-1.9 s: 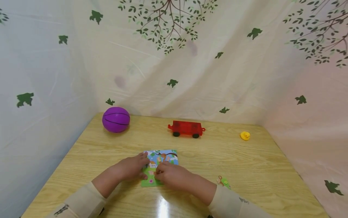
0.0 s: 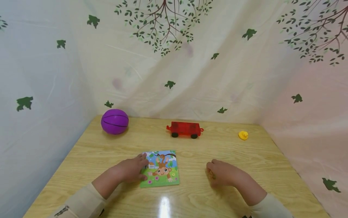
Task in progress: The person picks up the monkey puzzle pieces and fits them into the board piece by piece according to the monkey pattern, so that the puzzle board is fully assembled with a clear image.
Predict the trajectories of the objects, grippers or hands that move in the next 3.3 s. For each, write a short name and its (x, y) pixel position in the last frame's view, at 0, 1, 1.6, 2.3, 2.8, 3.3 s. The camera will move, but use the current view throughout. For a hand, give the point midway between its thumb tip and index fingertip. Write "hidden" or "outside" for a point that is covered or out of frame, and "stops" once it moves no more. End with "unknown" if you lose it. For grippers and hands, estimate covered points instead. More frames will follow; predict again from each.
green puzzle piece with monkey tail: (211, 174) (175, 173) (168, 173) stops
right hand: (212, 179) (177, 177) (167, 178) (167, 179) stops

